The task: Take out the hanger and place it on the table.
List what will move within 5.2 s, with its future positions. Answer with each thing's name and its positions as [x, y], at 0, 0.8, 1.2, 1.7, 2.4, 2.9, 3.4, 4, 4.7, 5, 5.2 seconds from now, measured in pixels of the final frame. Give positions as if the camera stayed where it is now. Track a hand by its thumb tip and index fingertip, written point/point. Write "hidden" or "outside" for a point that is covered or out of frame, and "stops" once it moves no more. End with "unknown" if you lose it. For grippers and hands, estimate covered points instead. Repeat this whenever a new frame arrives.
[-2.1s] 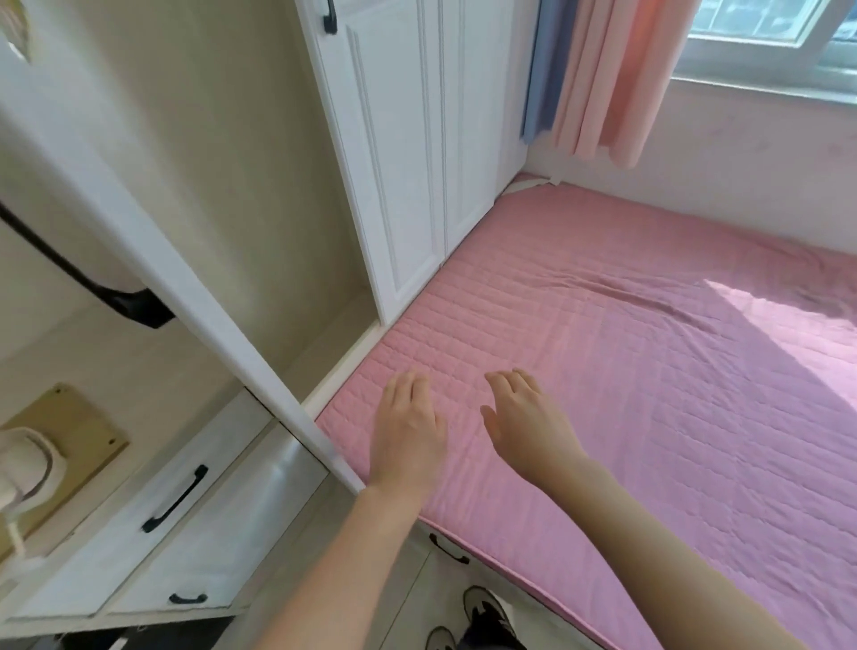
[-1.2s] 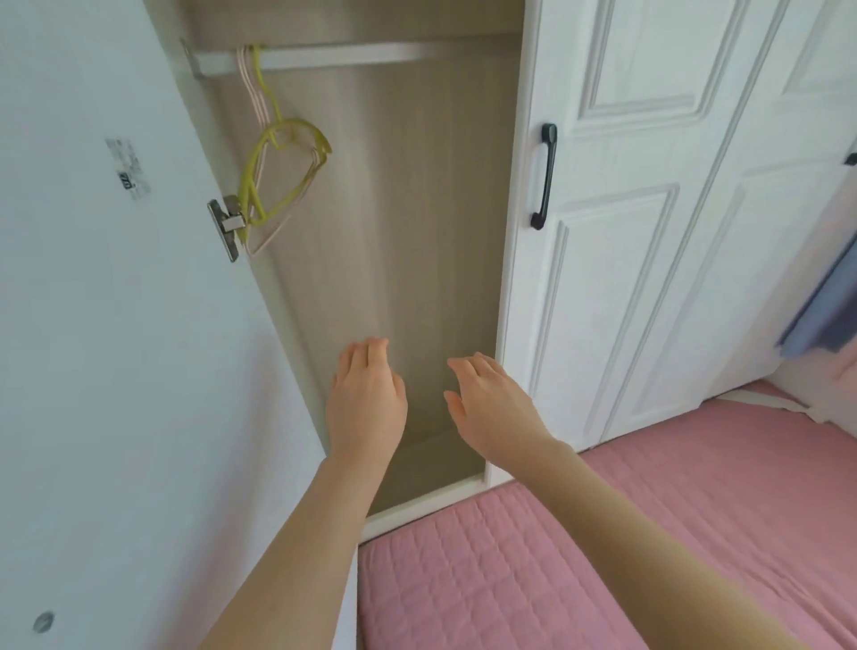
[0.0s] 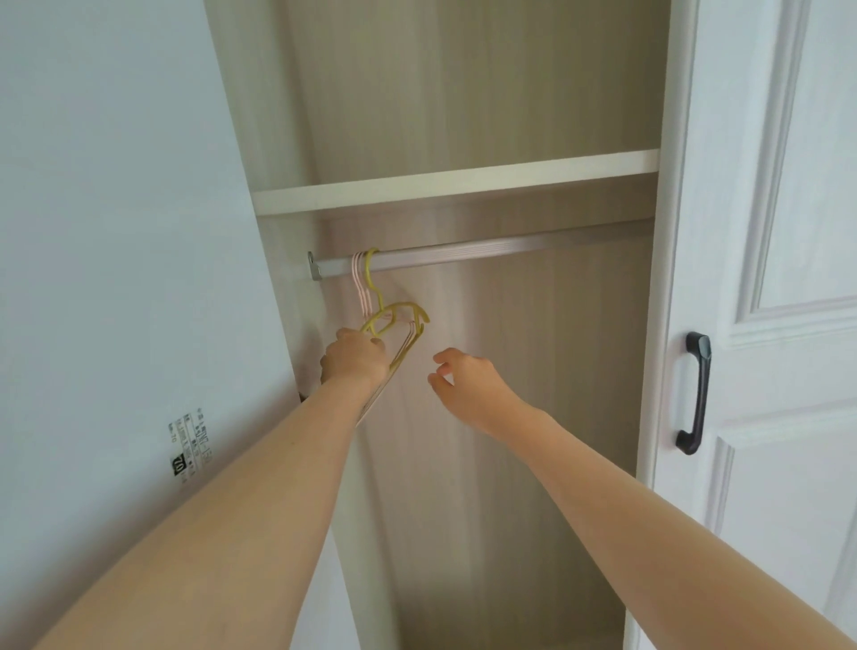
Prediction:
bunch of pink and yellow hangers: [388, 335] [396, 361] [396, 360] [401, 338] [471, 534] outside hidden hidden hidden hidden hidden
left hand: [369, 340]/[350, 348] [390, 357]/[390, 356] [376, 361]/[385, 358] [373, 345]/[388, 331] [425, 571]/[448, 555] outside unknown
right hand: [432, 371]/[436, 355] [400, 364]/[401, 370] [415, 356]/[414, 362] [424, 335]/[420, 338] [513, 568]/[506, 581] outside unknown

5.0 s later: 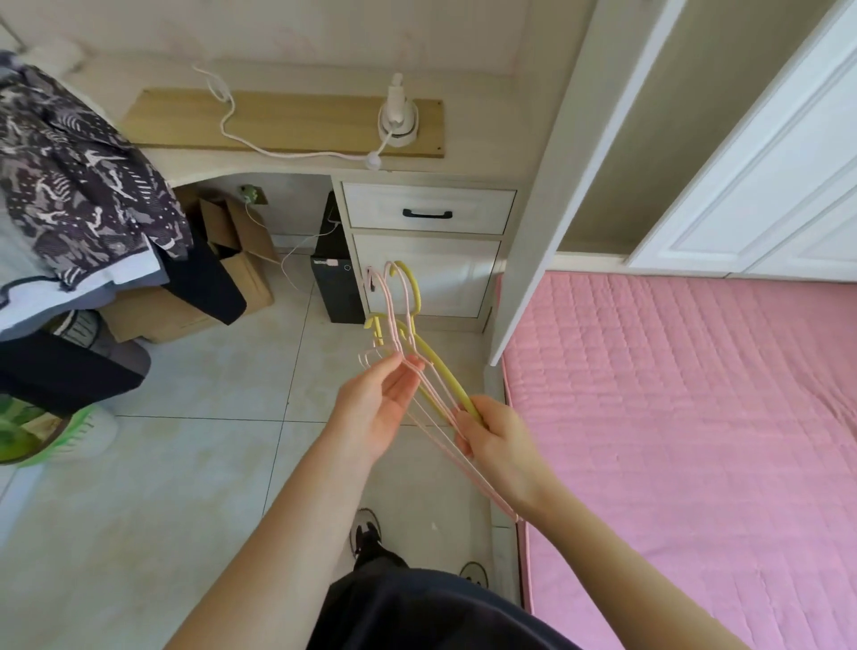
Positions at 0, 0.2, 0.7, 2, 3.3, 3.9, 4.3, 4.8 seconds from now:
bunch of pink and yellow hangers: [426, 381] [375, 351] [338, 315] [451, 156] [491, 80] [498, 103] [495, 119] [493, 127]
left hand: [401, 355]/[409, 354] [360, 325]/[367, 318] [326, 288]/[335, 278] [455, 133]/[462, 132] [485, 13]/[490, 15] [453, 83]/[454, 85] [449, 102]/[443, 102] [435, 120]/[437, 115]
right hand: [461, 411]/[464, 436] [403, 385]/[405, 408] [351, 343]/[346, 351] [432, 148]/[427, 150] [488, 97]/[479, 98] [495, 131]/[485, 130] [493, 141]/[488, 144] [488, 148]/[486, 146]

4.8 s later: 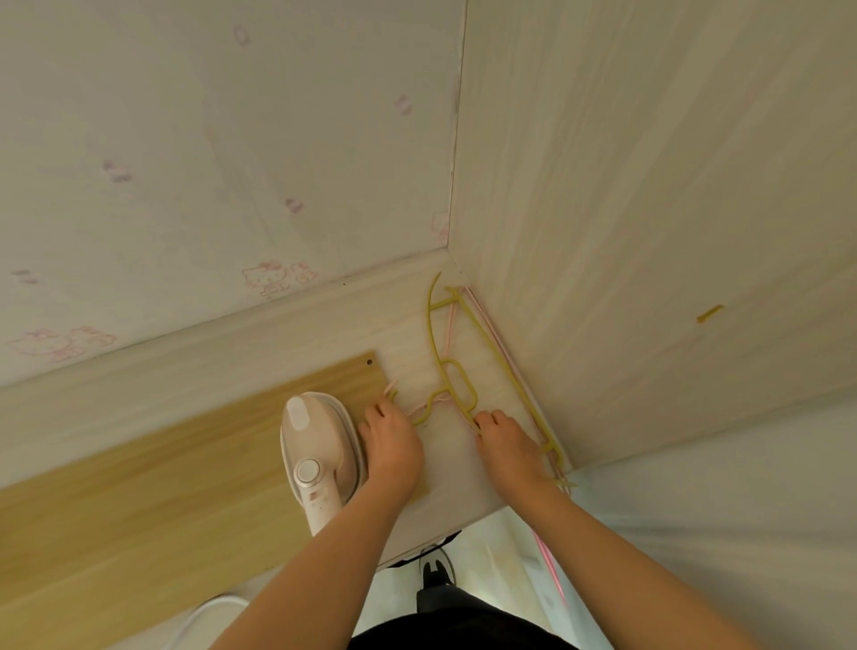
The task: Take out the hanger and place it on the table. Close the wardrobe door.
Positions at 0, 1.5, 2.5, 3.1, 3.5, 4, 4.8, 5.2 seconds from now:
white wardrobe door with black handle: [750, 516] [750, 516] [750, 516] outside outside outside outside [820, 76]
left hand: [387, 430]/[380, 401] outside/[585, 611] unknown
right hand: [489, 436]/[479, 424] outside unknown

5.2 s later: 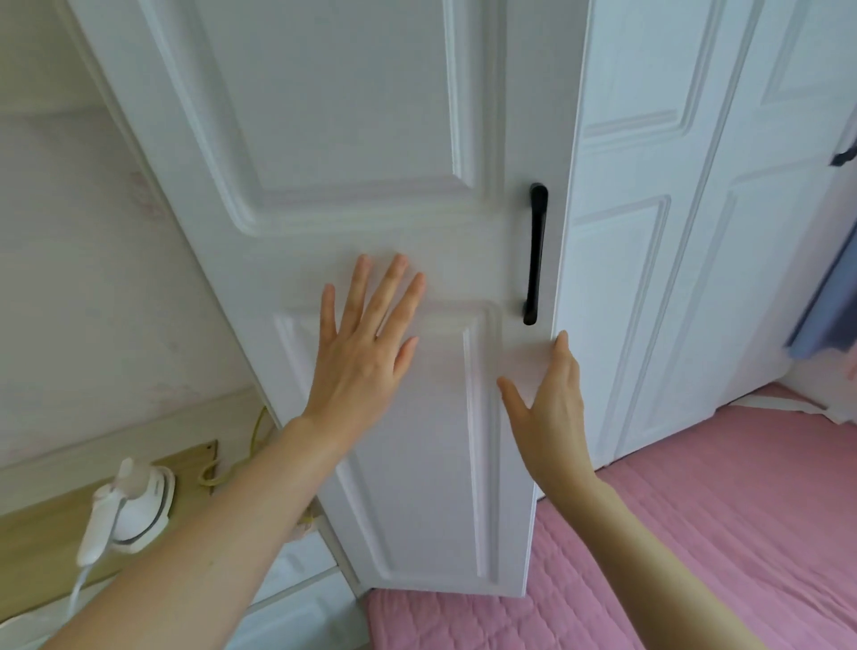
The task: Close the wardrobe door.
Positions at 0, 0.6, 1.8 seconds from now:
white wardrobe door with black handle: [375, 261] [364, 244] [361, 242]
left hand: [409, 336]/[412, 275] [412, 306]/[408, 254] [408, 296]/[407, 248]
right hand: [506, 379]/[559, 330] [440, 355]/[469, 289] [438, 344]/[456, 279]

